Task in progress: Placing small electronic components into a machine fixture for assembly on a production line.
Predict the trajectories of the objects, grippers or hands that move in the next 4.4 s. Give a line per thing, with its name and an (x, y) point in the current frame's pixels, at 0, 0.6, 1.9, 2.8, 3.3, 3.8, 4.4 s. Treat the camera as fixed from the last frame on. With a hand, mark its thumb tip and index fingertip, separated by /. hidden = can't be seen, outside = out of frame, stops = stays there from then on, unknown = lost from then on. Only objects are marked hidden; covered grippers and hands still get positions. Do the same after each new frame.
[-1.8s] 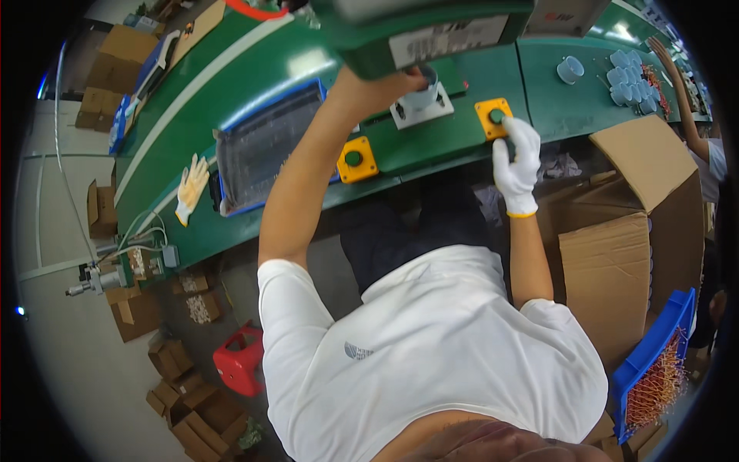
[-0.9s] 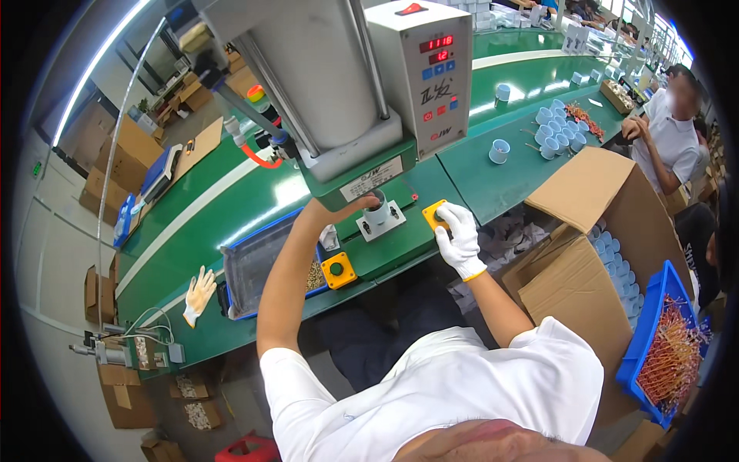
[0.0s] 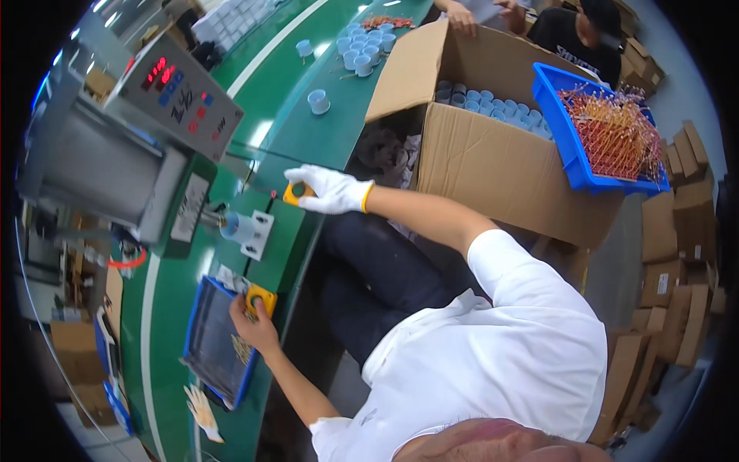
left hand: (254, 301)/(243, 297) (245, 316)/(242, 315) (247, 326)/(246, 326) (249, 327)/(246, 323) (248, 322)/(242, 315) (249, 327)/(244, 321) (249, 327)/(248, 326)
right hand: (304, 198)/(290, 182) (276, 232)/(264, 202) (250, 251)/(230, 216) stops

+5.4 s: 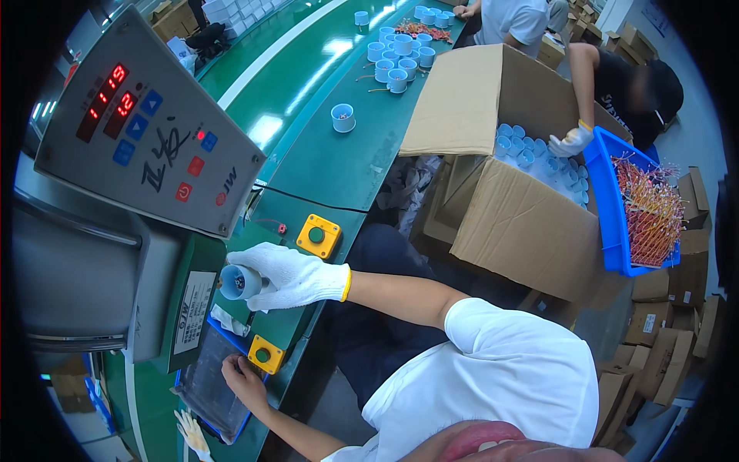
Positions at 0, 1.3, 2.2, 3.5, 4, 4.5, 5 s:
light blue plastic cup housing: (239, 282) (254, 125) (268, 96) stops
right hand: (256, 306)/(233, 261) (259, 141)/(269, 123) (327, 123)/(340, 94) (328, 128)/(343, 102) unknown

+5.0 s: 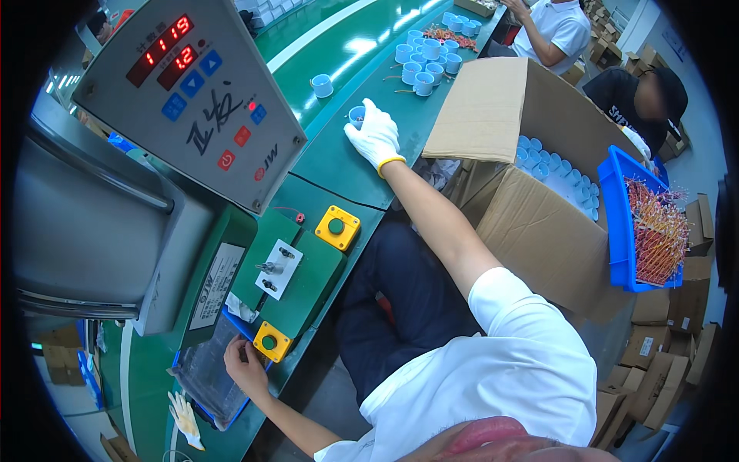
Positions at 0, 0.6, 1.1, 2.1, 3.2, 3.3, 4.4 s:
light blue plastic cup housing: (358, 117) (360, 111) (326, 210) (279, 267) (269, 261) stops
left hand: (247, 345)/(243, 341) (246, 344)/(243, 342) (249, 334)/(246, 333) (250, 342)/(247, 341) (264, 316)/(263, 315) (263, 313)/(262, 312) (255, 294)/(248, 289)
right hand: (351, 125)/(369, 102) (347, 120)/(370, 98) (317, 225)/(333, 170) (264, 288)/(261, 242) (333, 218)/(327, 205) (333, 219)/(326, 206) (335, 212)/(328, 196)

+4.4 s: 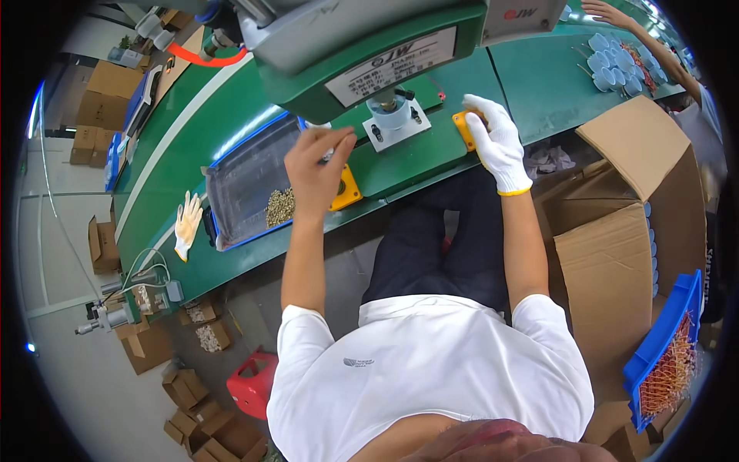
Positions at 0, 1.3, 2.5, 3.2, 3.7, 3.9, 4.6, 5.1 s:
light blue plastic cup housing: (389, 112) (389, 112) (389, 112) (389, 112) (406, 112) (414, 112) hidden hidden
left hand: (351, 136)/(346, 128) (365, 103)/(365, 97) (305, 182)/(302, 171) (303, 184)/(300, 180) (296, 187)/(293, 185) (300, 183)/(297, 180) (295, 189)/(293, 186) (294, 189)/(292, 187)
right hand: (470, 116)/(470, 99) (466, 122)/(467, 106) (481, 113)/(474, 102) (426, 128)/(434, 96) (393, 122)/(402, 80) (388, 120)/(395, 88) (448, 20)/(454, 7) (611, 75)/(610, 63)

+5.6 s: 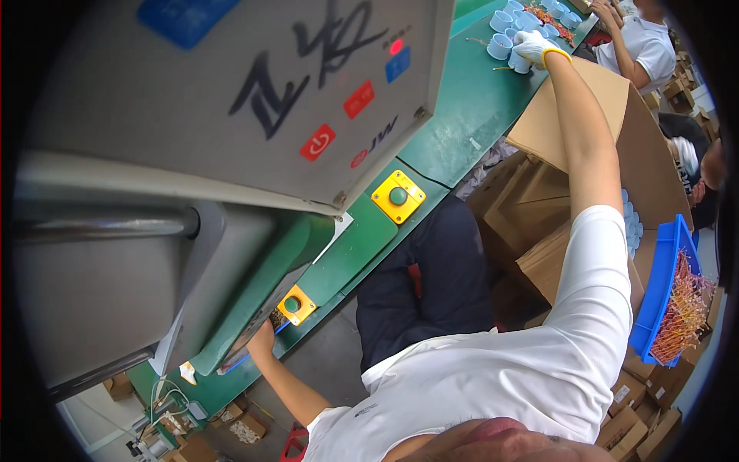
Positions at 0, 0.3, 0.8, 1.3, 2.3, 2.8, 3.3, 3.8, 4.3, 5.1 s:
bunch of blue wired cups: (513, 51) (499, 61) (431, 102) (424, 103) stops
bunch of blue wired cups: hidden (530, 33) (530, 33) (530, 33) (520, 37) (521, 41) (506, 48) (460, 86) stops
left hand: (263, 307)/(260, 306) (263, 303)/(260, 303) (260, 300)/(257, 299) (258, 300)/(255, 300) (248, 310)/(246, 308) (250, 311)/(246, 310) (257, 310)/(253, 309) (256, 313)/(252, 314) (260, 313)/(256, 313) (240, 321)/(238, 322)
right hand: (518, 49)/(514, 39) (508, 60)/(506, 57) (442, 105)/(431, 94) (441, 93)/(424, 80) (527, 50)/(508, 24) (527, 47)/(511, 35) (510, 49)/(503, 46) (472, 76)/(462, 76) (542, 25)/(535, 11) (516, 10)/(517, 2)

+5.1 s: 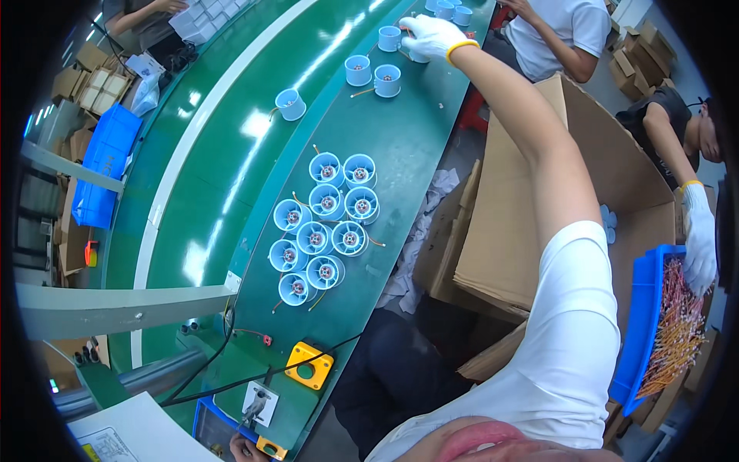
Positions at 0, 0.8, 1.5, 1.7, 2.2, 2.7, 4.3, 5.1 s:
bunch of blue wired cups: (393, 55) (388, 59) (375, 74) (374, 84) (332, 154) (328, 168) stops
light blue plastic cup housing: (361, 206) (361, 206) (361, 206) (361, 206) (361, 206) (389, 214) (395, 317) (301, 397)
right hand: (402, 39)/(402, 26) (391, 53)/(386, 45) (384, 66)/(371, 66) (382, 82)/(366, 79) (347, 148)/(330, 153) (399, 242)/(408, 201) (407, 369)/(412, 319) (298, 429)/(275, 404)

